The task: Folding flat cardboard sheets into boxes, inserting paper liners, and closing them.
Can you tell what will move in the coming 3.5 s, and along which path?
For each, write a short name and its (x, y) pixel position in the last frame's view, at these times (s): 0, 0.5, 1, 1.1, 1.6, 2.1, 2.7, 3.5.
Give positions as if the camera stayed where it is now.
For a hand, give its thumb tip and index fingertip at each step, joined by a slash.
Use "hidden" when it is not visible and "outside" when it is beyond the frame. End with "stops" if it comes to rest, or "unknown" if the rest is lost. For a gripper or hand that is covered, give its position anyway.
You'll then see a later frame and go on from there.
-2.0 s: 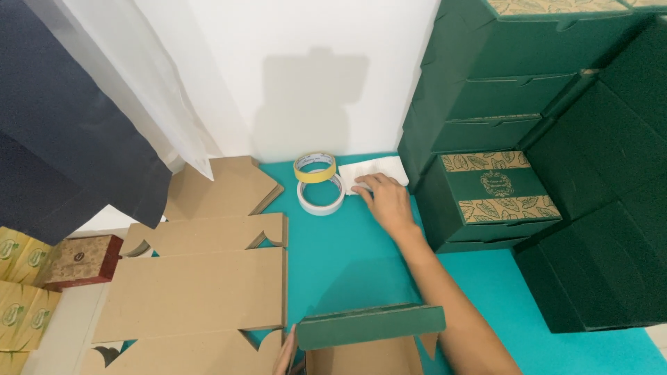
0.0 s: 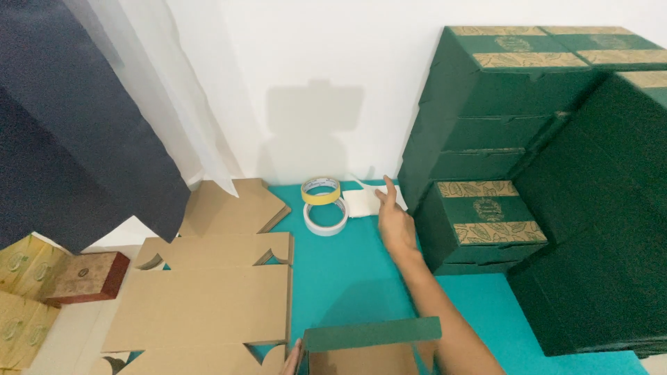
green cardboard box with leaf-patterned lid: (369, 352) (369, 352) (369, 352) (369, 352) (369, 352) (365, 370) (367, 363) (371, 371)
white paper liner: (372, 191) (519, 355) (354, 361) (355, 361) outside hidden hidden hidden
left hand: (310, 371)/(302, 340) outside/(287, 352) outside/(294, 353) outside/(295, 352) outside/(252, 326) outside/(315, 356) outside/(312, 366) outside
right hand: (383, 207)/(387, 181) (463, 275)/(473, 267) outside outside (424, 357)/(443, 288) outside/(415, 352) outside/(414, 374) outside

